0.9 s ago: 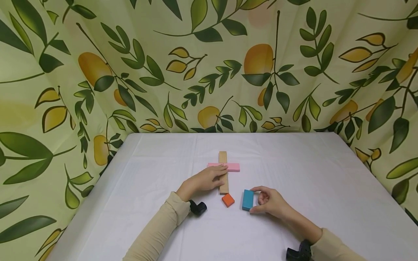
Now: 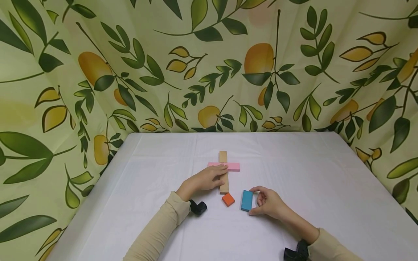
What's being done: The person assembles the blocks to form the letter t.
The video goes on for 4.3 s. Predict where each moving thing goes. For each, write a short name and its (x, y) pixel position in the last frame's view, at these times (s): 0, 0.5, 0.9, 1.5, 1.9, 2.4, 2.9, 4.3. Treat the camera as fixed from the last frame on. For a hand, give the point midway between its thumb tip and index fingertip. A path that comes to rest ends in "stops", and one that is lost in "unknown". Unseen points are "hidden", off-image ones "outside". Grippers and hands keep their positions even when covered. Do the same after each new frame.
right hand: (251, 205) (253, 202) (255, 197) (253, 197) (250, 197) (249, 199) (250, 199) (254, 204)

